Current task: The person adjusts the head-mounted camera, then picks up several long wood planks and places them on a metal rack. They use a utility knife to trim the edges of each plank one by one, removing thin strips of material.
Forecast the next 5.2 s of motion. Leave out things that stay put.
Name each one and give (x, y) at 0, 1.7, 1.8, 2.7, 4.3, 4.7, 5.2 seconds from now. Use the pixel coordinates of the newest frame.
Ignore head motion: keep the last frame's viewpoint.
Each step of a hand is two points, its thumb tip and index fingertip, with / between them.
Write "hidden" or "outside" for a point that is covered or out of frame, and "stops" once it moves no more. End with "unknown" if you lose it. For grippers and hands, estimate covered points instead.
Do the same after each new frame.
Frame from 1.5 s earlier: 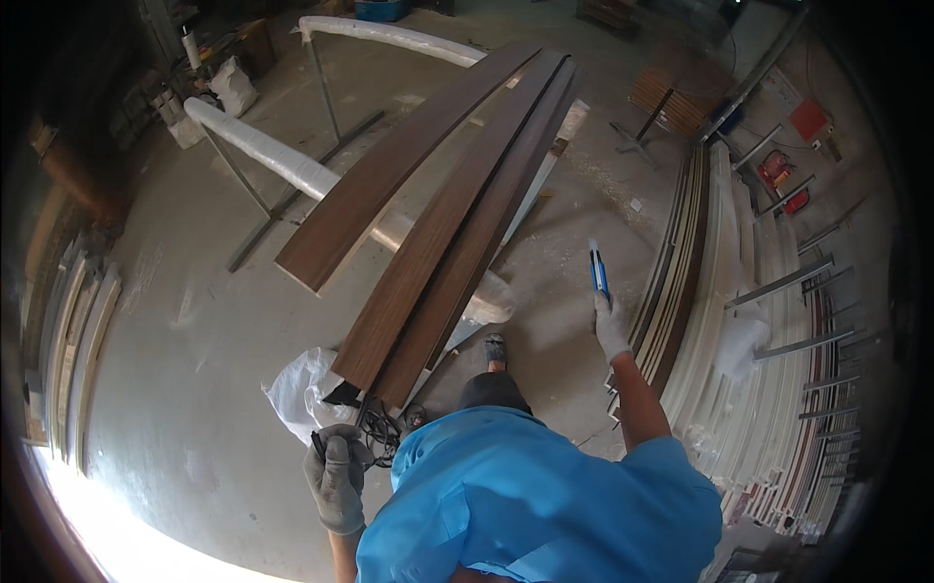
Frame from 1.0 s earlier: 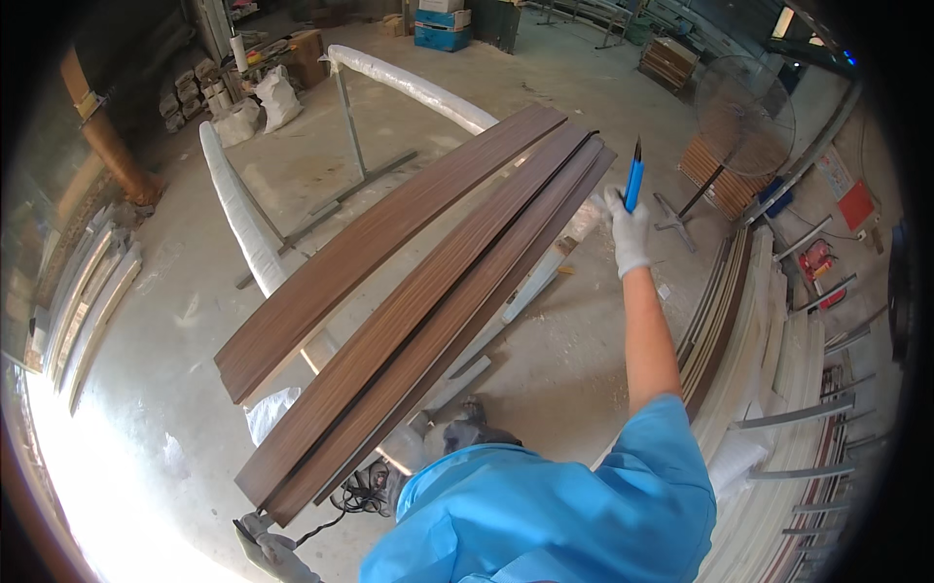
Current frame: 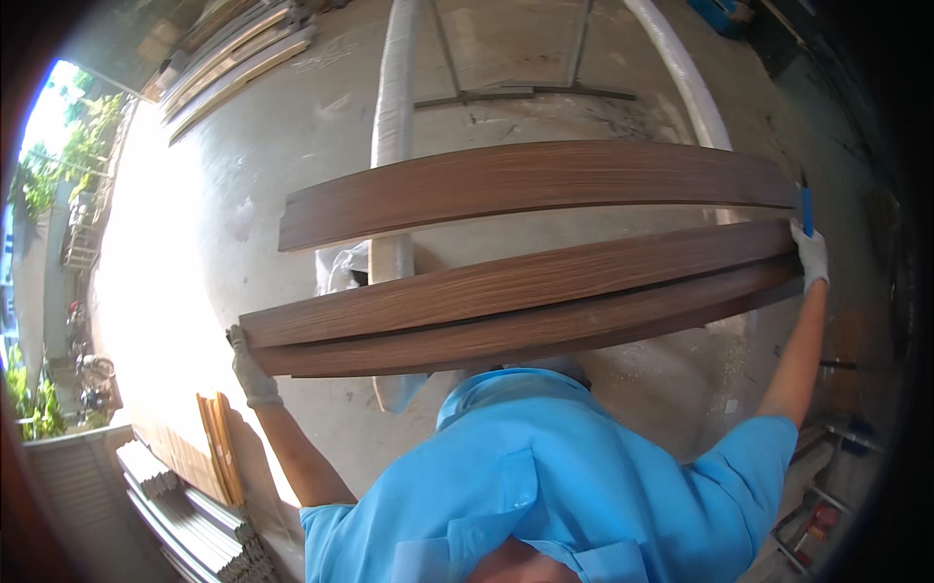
blue utility knife: (807, 208) (317, 114) (250, 162) (476, 101) outside hidden (830, 279)
long brown wood plank: (540, 299) (528, 68) stops
black rubber strip: hidden (222, 328) (214, 351) (316, 320) (272, 191) hidden (664, 307)
left hand: (229, 331)/(242, 326) (147, 298)/(156, 290) (145, 323)/(151, 312) (416, 294)/(410, 275) (225, 301)/(232, 298) (39, 395)/(49, 376) (726, 308)/(725, 287)
right hand: (790, 221)/(795, 227) (376, 101)/(376, 95) (263, 159)/(270, 151) (417, 163)/(434, 155) (285, 56)/(352, 43) unknown

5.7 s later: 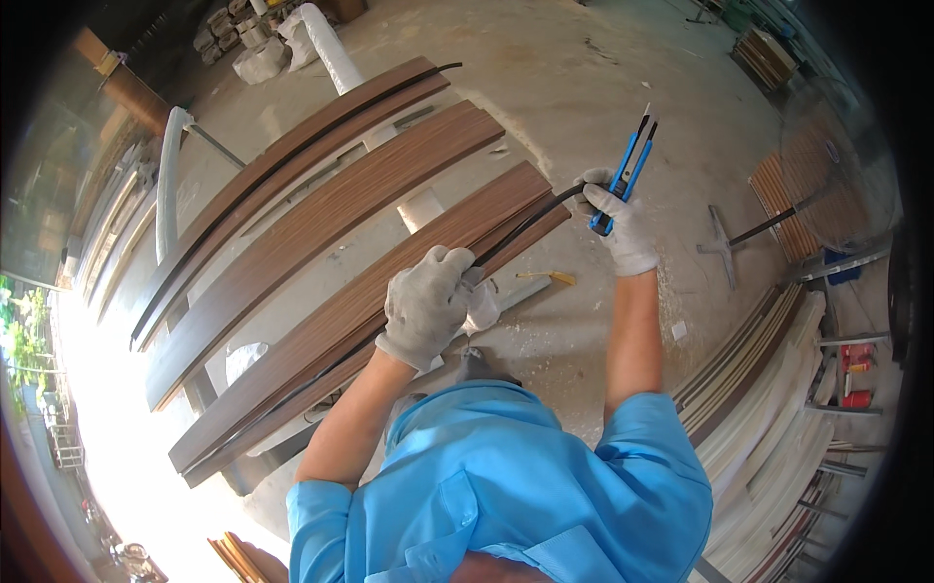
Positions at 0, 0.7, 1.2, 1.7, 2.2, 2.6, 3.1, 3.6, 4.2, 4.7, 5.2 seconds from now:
blue utility knife: (628, 168) (608, 167) (611, 165) (607, 163) (615, 169) (614, 168) (629, 166) (611, 165) (599, 164) (616, 141) (542, 183)
black rubber strip: (372, 332) (386, 321) (391, 318) (393, 312) (407, 291) (416, 282) (425, 277) (416, 286) (315, 371) (336, 360) (349, 336)
left hand: (476, 273)/(467, 270) (478, 264)/(474, 262) (471, 266)/(477, 260) (490, 246)/(482, 244) (511, 223)/(506, 188) (510, 225)/(506, 186) (515, 232)/(516, 210) (518, 223)/(515, 209) (546, 207)/(556, 183) (557, 199)/(547, 168) (522, 249)/(523, 249)
right hand: (588, 185)/(586, 177) (567, 187)/(571, 185) (568, 186)/(573, 176) (565, 180)/(570, 179) (570, 185)/(574, 180) (569, 186)/(575, 179) (576, 181)/(581, 179) (567, 180)/(571, 179) (568, 183)/(558, 178) (605, 156)/(597, 156) (541, 188)/(520, 161)

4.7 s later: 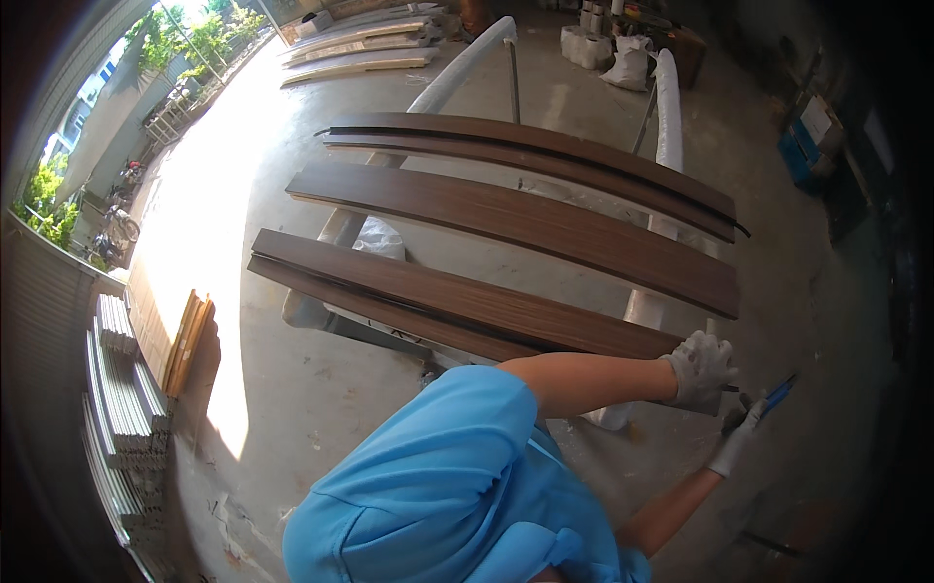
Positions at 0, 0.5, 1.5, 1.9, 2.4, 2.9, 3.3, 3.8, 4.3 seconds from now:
blue utility knife: (775, 395) (732, 387) (685, 444) (696, 440) (702, 438) (715, 409) (672, 390) (617, 381) (628, 382)
black rubber strip: (467, 324) (529, 339) (571, 347) (566, 348) (554, 360) (566, 353) (563, 366) (454, 319) (402, 317)
left hand: (714, 395)/(729, 369) (678, 409)/(675, 407) (560, 351)/(565, 338) (556, 351)/(554, 345) (548, 366)/(550, 352) (551, 360)/(549, 347) (562, 373)/(560, 363) (513, 354)/(517, 341) (382, 317)/(384, 308)
right hand: (760, 397)/(755, 391) (731, 390)/(734, 358) (675, 444)/(682, 447) (691, 442)/(686, 447) (697, 438)/(705, 429) (703, 415)/(719, 410) (659, 399)/(681, 393) (613, 382)/(633, 379) (620, 385)/(645, 379)

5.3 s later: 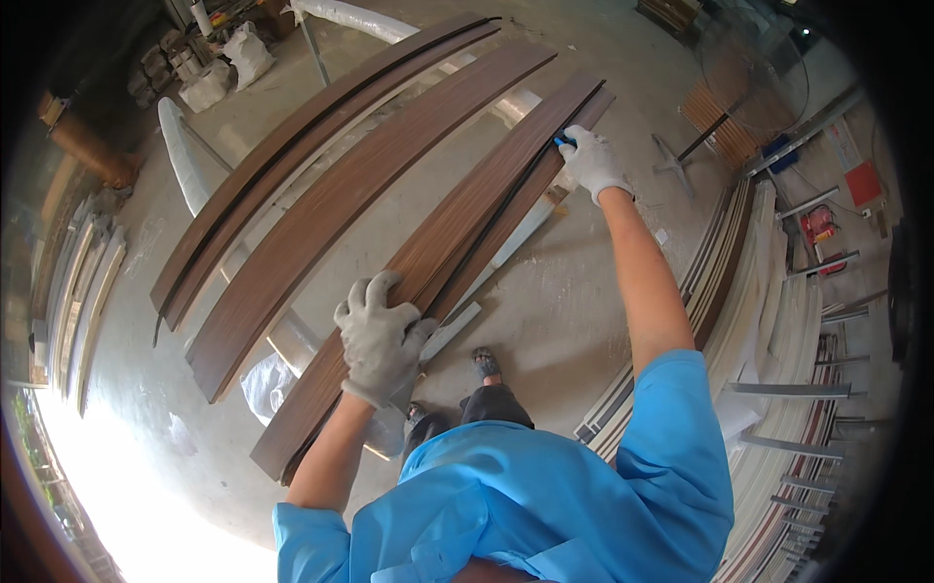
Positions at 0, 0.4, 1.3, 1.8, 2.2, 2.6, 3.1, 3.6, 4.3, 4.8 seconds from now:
blue utility knife: (565, 143) (487, 242) (468, 261) (476, 257) (483, 256) (484, 259) (350, 420) (331, 449) (334, 437) (319, 457)
black rubber strip: (438, 294) (435, 308) (384, 368) (358, 399) (335, 396) (329, 397) (326, 408) (330, 405) (318, 423) (318, 423)
left hand: (431, 329)/(416, 322) (438, 317)/(426, 314) (322, 479)/(314, 472) (304, 490)/(314, 499) (278, 465)/(299, 484) (262, 451)/(296, 461) (274, 451)/(305, 474) (304, 471)/(306, 465) (302, 478)/(305, 469) (292, 465)/(296, 449)
right hand: (561, 147)/(566, 133) (482, 251)/(490, 228) (466, 271)/(468, 244) (469, 264)/(476, 238) (478, 265)/(488, 241) (478, 263)/(490, 239) (350, 429)/(354, 404) (337, 459)/(331, 437) (336, 452)/(338, 431) (320, 472)/(329, 455)

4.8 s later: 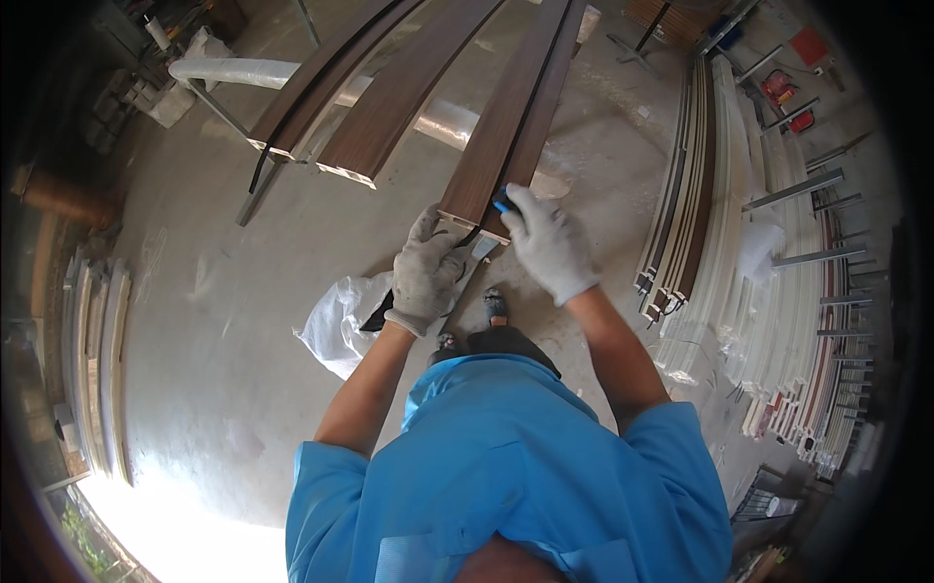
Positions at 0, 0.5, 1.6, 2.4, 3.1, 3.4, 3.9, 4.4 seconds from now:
blue utility knife: (505, 204) (507, 272) (511, 284) (623, 278) (623, 72) (579, 36) outside outside
long brown wood plank: (518, 109) (518, 109) (518, 109) (518, 109) (518, 109) (525, 72) (434, 14) (367, 16)
black rubber strip: (525, 117) (526, 107) (524, 121) (527, 98) (527, 98) (522, 83) (430, 18) (368, 20)
black rubber strip: hidden hidden hidden (347, 283) (379, 269) (390, 255) (231, 225) (195, 217)
left hand: (461, 256)/(460, 236) (501, 315)/(494, 298) (463, 301)/(466, 318) (367, 280)/(388, 286) (402, 252)/(391, 250) (410, 242)/(403, 242) (242, 205)/(244, 205) (201, 202)/(206, 208)
right hand: (509, 222)/(513, 200) (512, 272)/(518, 245) (522, 302)/(529, 287) (620, 285)/(621, 304) (609, 75)/(604, 74) (560, 38)/(560, 30) outside outside

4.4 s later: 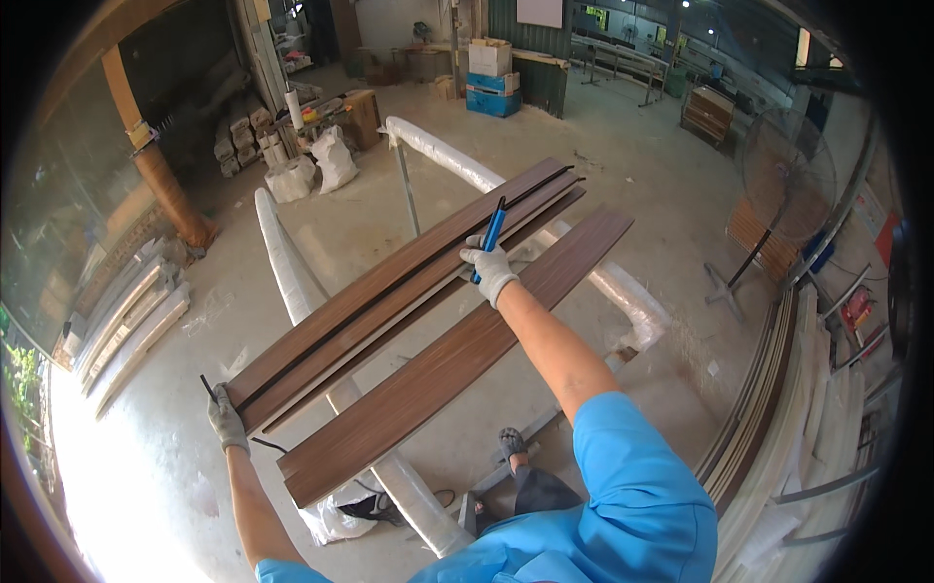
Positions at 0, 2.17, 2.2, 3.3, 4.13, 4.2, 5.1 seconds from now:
blue utility knife: (492, 235) (465, 298) (463, 299) (604, 355) (708, 329) (701, 340) (690, 217)
long brown wood plank: (467, 354) (453, 358) (452, 356) (506, 371) stops
long brown wood plank: (401, 280) (393, 262) stops
black rubber strip: (404, 281) (393, 261) stops
black rubber strip: (210, 391) (267, 444) (269, 444) (206, 416) (605, 376) (604, 380) (604, 312)
left hand: (216, 384)/(223, 384) (282, 444)/(290, 442) (281, 444)/(291, 443) (64, 336)/(84, 292) (695, 343)/(682, 342) (702, 349)/(694, 338) (659, 259)/(652, 252)
right hand: (460, 251)/(466, 240) (473, 311)/(482, 301) (471, 310)/(481, 302) (595, 367)/(584, 335) (727, 359)/(735, 338) (720, 353)/(726, 331) (680, 230)/(679, 231)

